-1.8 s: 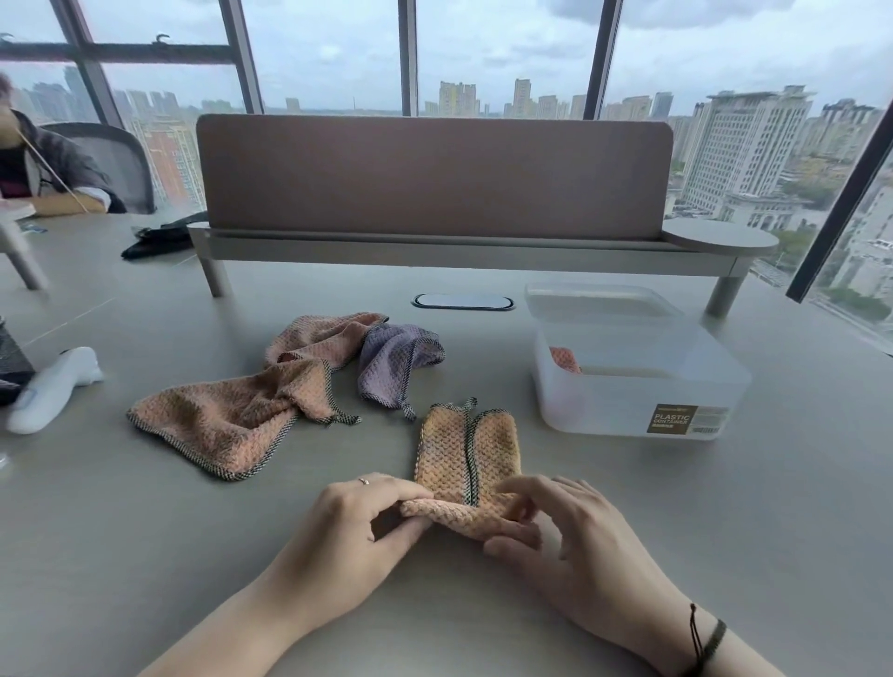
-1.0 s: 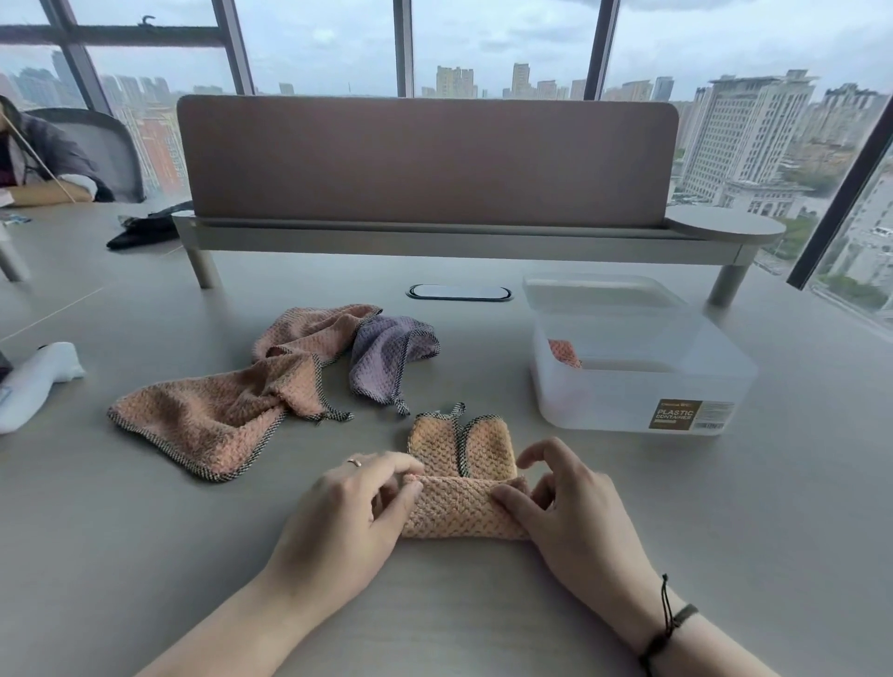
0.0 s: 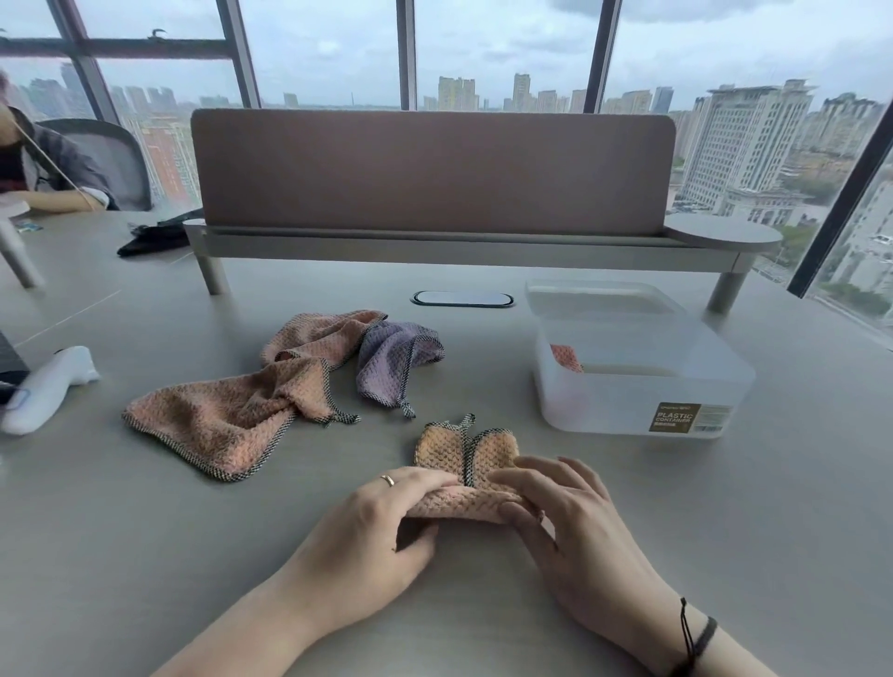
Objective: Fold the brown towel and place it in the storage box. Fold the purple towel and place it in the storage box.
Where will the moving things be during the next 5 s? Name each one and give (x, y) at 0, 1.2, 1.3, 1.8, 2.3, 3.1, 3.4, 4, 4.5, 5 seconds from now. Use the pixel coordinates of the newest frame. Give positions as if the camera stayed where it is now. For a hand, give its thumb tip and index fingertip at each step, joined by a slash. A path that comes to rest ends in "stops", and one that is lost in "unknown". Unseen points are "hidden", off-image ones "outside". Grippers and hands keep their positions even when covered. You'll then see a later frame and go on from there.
brown towel: (466, 477) (457, 491) (454, 498) (456, 504) (459, 500) (545, 473) (614, 375) (614, 358) (602, 364) (605, 363)
left hand: (437, 525)/(460, 475) (452, 470)/(421, 471) (463, 485)/(441, 469) (469, 507)/(461, 434) (472, 474)/(435, 389) (544, 449)/(548, 422) (570, 392)/(558, 404) (544, 382)/(552, 403) (541, 387)/(549, 402) (442, 396)/(423, 373)
right hand: (504, 501)/(489, 475) (470, 505)/(492, 515) (460, 524)/(471, 536) (471, 529)/(479, 508) (474, 545)/(492, 520) (549, 474)/(562, 432) (619, 378)/(635, 338) (639, 368)/(629, 360) (624, 370)/(630, 366) (472, 394)/(465, 377)

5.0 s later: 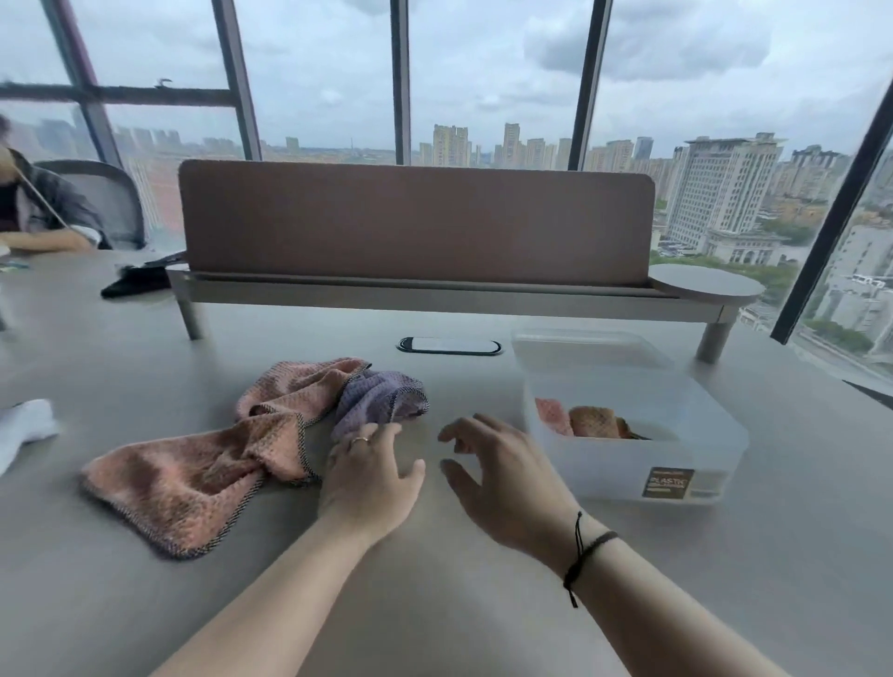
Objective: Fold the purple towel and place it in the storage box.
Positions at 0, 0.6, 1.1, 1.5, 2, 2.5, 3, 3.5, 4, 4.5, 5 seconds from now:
purple towel: (377, 402) (435, 481) (422, 533) (420, 578) (459, 621) (447, 576) (440, 576) (440, 582) (432, 591) (421, 581) (428, 566)
left hand: (418, 457)/(399, 430) (388, 527)/(399, 509) (340, 504)/(344, 484) (191, 416)/(218, 354) (353, 488)/(353, 483) (343, 478)/(344, 458) (371, 521)/(368, 493) (382, 569)/(364, 543) outside/(316, 644) outside/(344, 636) (296, 580)/(327, 570)
right hand: (446, 461)/(440, 442) (430, 536)/(448, 529) (487, 547)/(499, 558) (568, 405)/(574, 408) (514, 503)/(527, 501) (509, 492)/(509, 471) (462, 582)/(477, 543) (467, 676)/(479, 605) outside (503, 636)/(519, 656) outside/(473, 607)

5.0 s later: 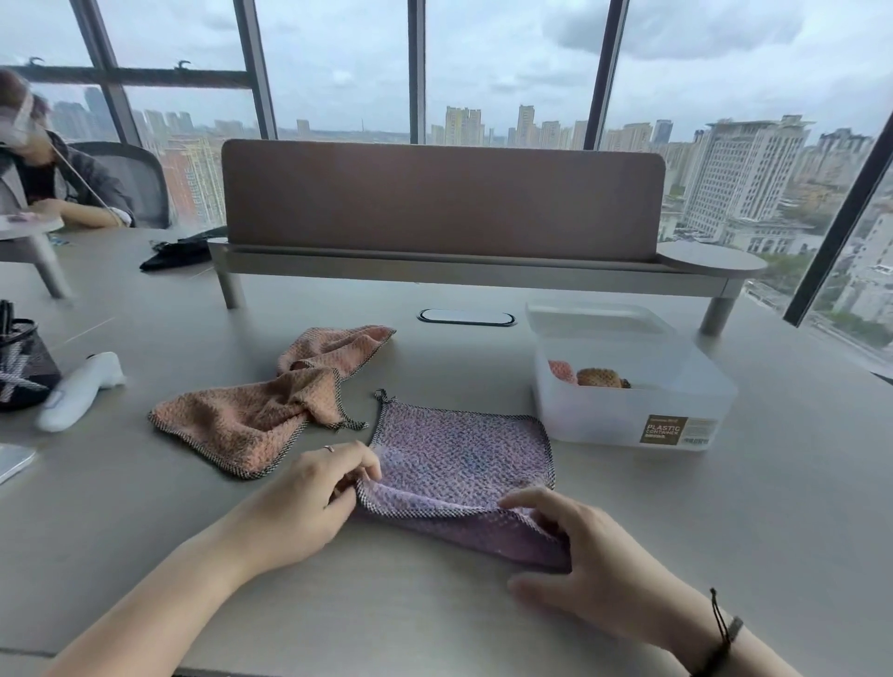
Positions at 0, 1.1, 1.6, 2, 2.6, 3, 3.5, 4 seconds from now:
left hand: (349, 493)/(377, 482) (403, 486)/(407, 464) (434, 509)/(442, 481) (431, 509)/(448, 479) (446, 528)/(455, 471) (402, 429)/(396, 401) (385, 429)/(385, 422) (374, 435)/(391, 406)
right hand: (509, 592)/(498, 511) (484, 498)/(493, 473) (489, 484)/(487, 495) (496, 512)/(493, 492) (505, 553)/(489, 477) (517, 439)/(529, 424) (527, 438)/(532, 435) (523, 458)/(503, 412)

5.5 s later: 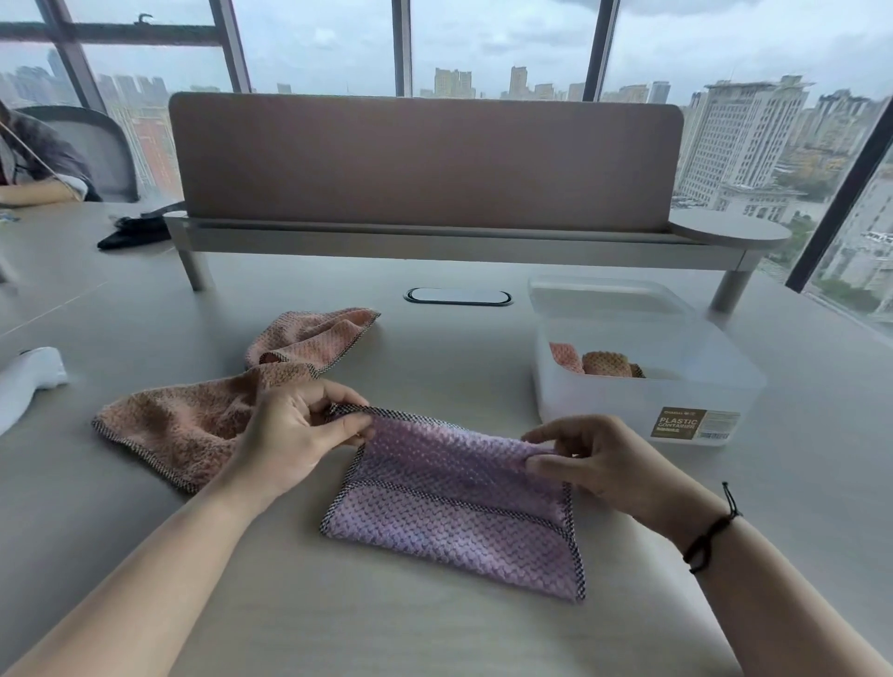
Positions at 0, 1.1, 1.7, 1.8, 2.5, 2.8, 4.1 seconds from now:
purple towel: (458, 498) (458, 507) (456, 500) (452, 498) (450, 538) (448, 528) (445, 509)
left hand: (365, 422)/(367, 409) (387, 469)/(374, 466) (394, 481)/(388, 465) (397, 459)/(397, 440) (450, 488)/(437, 420) (456, 495)/(444, 412) (414, 612)/(416, 552)
right hand: (524, 470)/(522, 451) (579, 499)/(551, 503) (519, 496)/(541, 503) (499, 524)/(515, 512) (434, 581)/(443, 457) (441, 552)/(465, 453) (522, 577)/(487, 557)

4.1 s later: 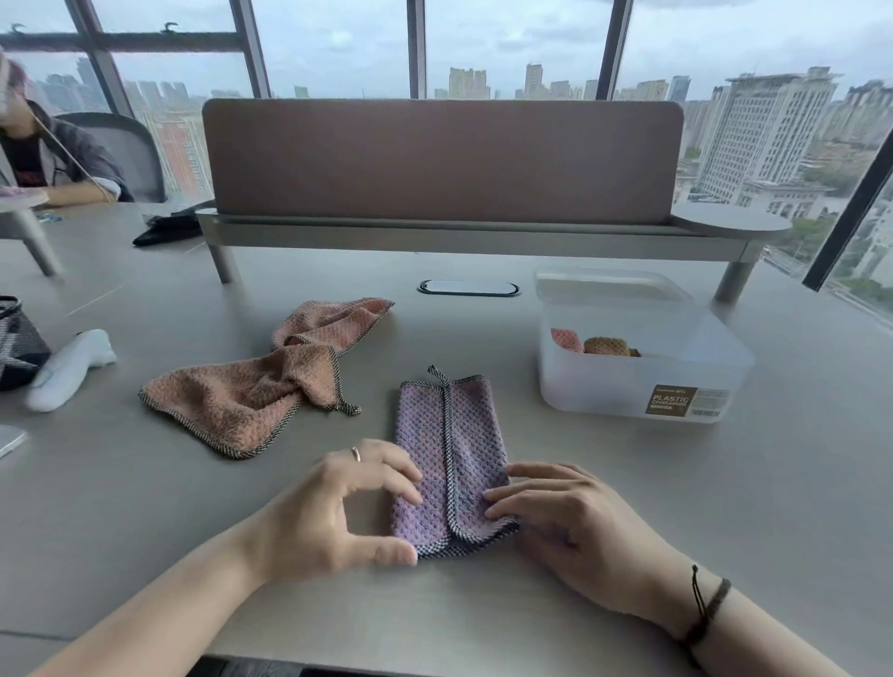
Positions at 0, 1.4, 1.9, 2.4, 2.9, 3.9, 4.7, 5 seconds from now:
purple towel: (449, 466) (452, 444) (452, 435) (453, 440) (455, 435) (456, 432) stops
left hand: (421, 549)/(423, 503) (422, 471)/(393, 472) (461, 543)/(488, 473) (432, 505)/(451, 471) (420, 440)/(409, 443) (460, 486)/(469, 433) (426, 437)/(422, 422) (422, 413)/(410, 406)
right hand: (517, 526)/(486, 509) (492, 469)/(501, 421) (475, 526)/(463, 470) (489, 467)/(477, 465) (493, 450)/(495, 439) (463, 485)/(457, 427) (492, 456)/(491, 431) (490, 408)/(501, 399)

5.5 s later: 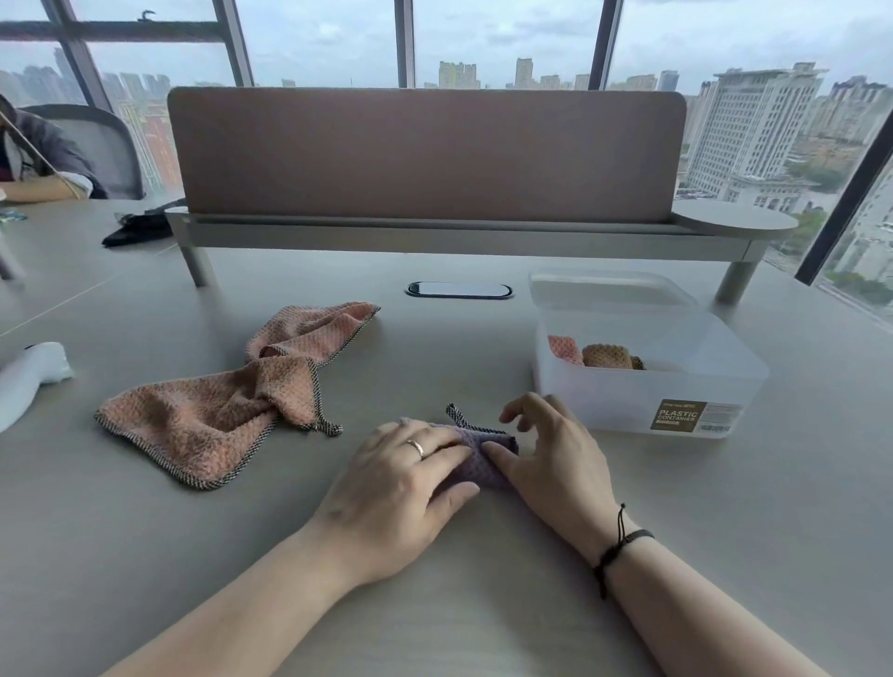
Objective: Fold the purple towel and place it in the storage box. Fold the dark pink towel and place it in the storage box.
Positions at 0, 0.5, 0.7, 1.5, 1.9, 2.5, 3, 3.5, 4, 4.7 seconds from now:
purple towel: (467, 455) (441, 462) (445, 465) (454, 487) (562, 416) (575, 337) (559, 348) (564, 346) (564, 346) hidden
dark pink towel: (212, 419) (212, 419) (212, 419) (212, 419) (212, 419) (212, 419) (212, 419) (224, 421) (355, 482) (407, 480)
left hand: (472, 478)/(464, 452) (454, 467)/(442, 444) (466, 487)/(452, 412) (458, 465)/(442, 418) (556, 398)/(564, 373) (447, 375)/(451, 358) (449, 387)/(453, 371) (347, 414)/(343, 392) (393, 465)/(419, 452) outside/(144, 284)
right hand: (485, 443)/(504, 423) (458, 499)/(453, 504) (458, 507)/(477, 518) (467, 537)/(504, 552) (562, 417)/(582, 385) (595, 353)/(563, 330) (558, 352)/(583, 359) (446, 454)/(445, 428) (419, 493)/(451, 497) (642, 417)/(619, 415)

